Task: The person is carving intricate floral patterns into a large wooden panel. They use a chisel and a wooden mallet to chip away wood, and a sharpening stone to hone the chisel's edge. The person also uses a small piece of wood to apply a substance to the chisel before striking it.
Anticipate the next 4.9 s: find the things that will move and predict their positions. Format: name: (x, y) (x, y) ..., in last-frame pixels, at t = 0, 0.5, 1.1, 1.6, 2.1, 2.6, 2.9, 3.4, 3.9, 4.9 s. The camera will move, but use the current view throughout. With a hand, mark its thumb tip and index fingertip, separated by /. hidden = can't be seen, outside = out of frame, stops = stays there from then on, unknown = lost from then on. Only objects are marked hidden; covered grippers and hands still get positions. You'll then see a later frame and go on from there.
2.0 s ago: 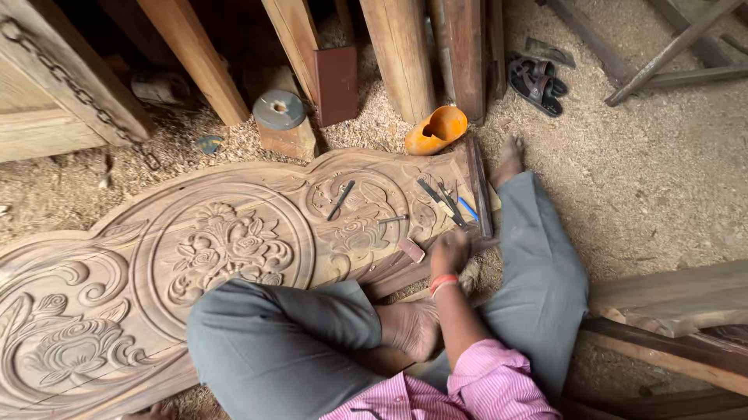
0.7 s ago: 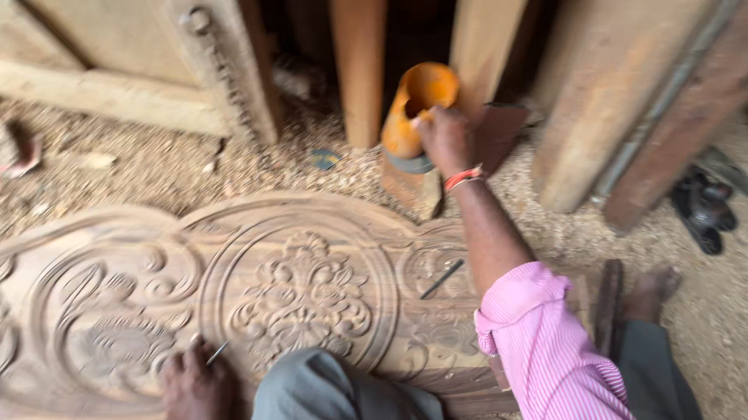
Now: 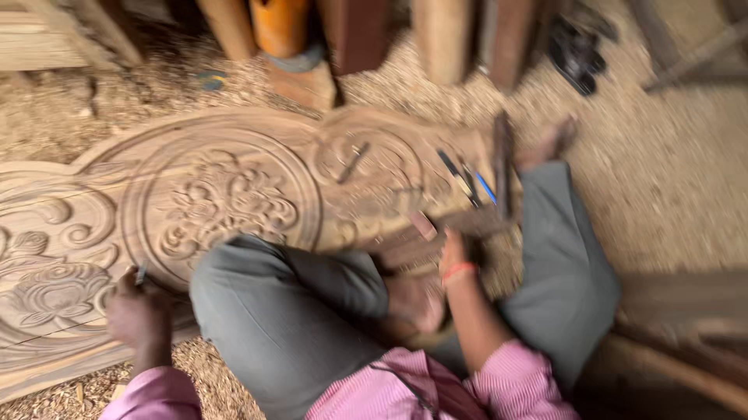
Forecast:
long thin steel chisel: (140, 276) (144, 346) (141, 344) hidden hidden hidden (252, 256) stops
flat brown seat board: hidden (402, 349) (402, 349) (402, 349) (402, 349) (402, 349) (402, 349) (444, 340) (442, 375) (419, 397)
left hand: (141, 289)/(134, 282) (167, 340)/(167, 337) (161, 343)/(166, 352) (334, 318)/(330, 329) (382, 320)/(374, 326) (278, 283)/(266, 267) (206, 266)/(191, 260) (165, 259)/(118, 267) (189, 244)/(133, 252) (164, 255)/(108, 269)
right hand: (449, 224)/(452, 225) (443, 223)/(445, 220) (451, 238)/(452, 238) (712, 278)/(684, 268) (666, 251)/(687, 241) (593, 265)/(607, 248) (616, 312)/(635, 308) (650, 357)/(670, 363) (581, 285)/(594, 288) (582, 314)/(587, 316)

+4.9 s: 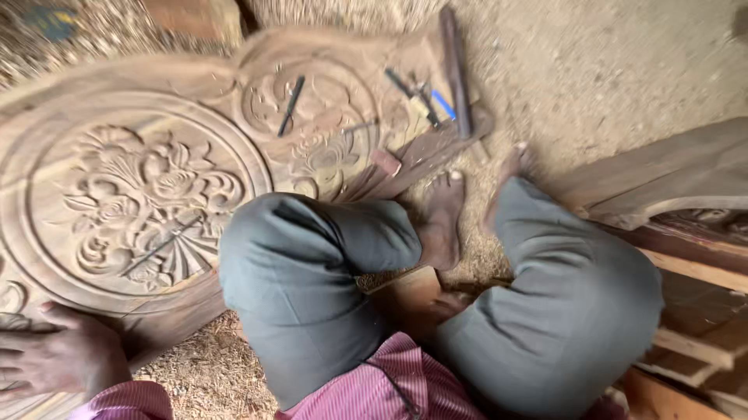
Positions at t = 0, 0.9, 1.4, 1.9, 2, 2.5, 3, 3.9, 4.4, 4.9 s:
small reddish sandpaper piece: (386, 162) (386, 162) (386, 162) (386, 162) (386, 162) (386, 162) (386, 162) (407, 103) hidden hidden
flat brown seat board: (407, 299) (441, 337) (441, 337) (441, 337) (441, 337) (441, 337) (441, 337) hidden hidden hidden
left hand: (38, 305)/outside (69, 315)/(30, 336) (195, 301)/(140, 300) (231, 314)/(158, 296) (232, 317)/(179, 293) (169, 286)/(150, 257) (212, 314)/(195, 284) (208, 287)/(180, 255) (219, 286)/(163, 269) (230, 306)/(165, 297)
right hand: (555, 173)/(560, 172) outside outside (506, 148)/(508, 128) (437, 159)/(448, 155) (362, 212)/(380, 205) (387, 241)/(392, 237) (398, 105)/(413, 109) (332, 154)/(331, 153) (338, 200)/(315, 206)

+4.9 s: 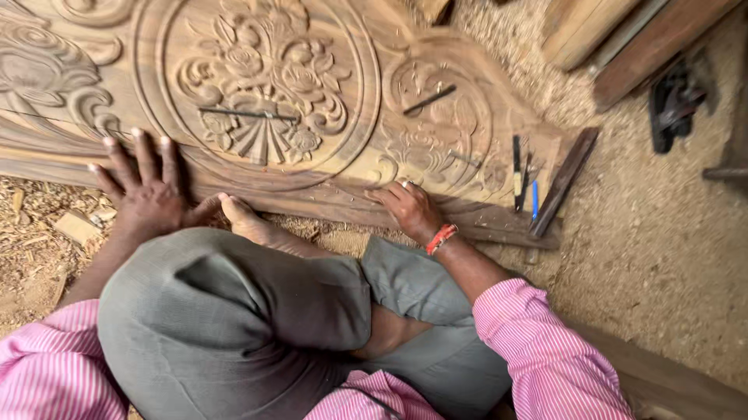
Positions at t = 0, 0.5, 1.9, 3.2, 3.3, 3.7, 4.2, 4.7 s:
left hand: (222, 197)/(167, 132) (225, 201)/(177, 151) (410, 252)/(394, 226) (413, 249)/(394, 225) stops
right hand: (387, 203)/(368, 191) (371, 203)/(361, 195) (415, 199)/(409, 196) (417, 209)/(401, 202) (432, 206)/(415, 200) (396, 201)/(389, 196) (411, 204)/(418, 199) (411, 203)/(414, 195)

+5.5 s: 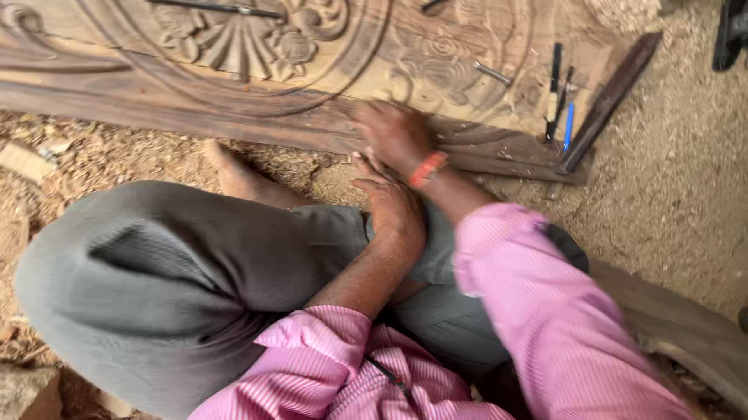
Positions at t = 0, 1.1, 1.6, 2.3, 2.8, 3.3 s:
right hand: (358, 123)/(362, 118) (349, 116)/(368, 117) (428, 106)/(424, 104) (377, 121)/(368, 119) (416, 102)/(405, 100) (398, 109)/(389, 113)

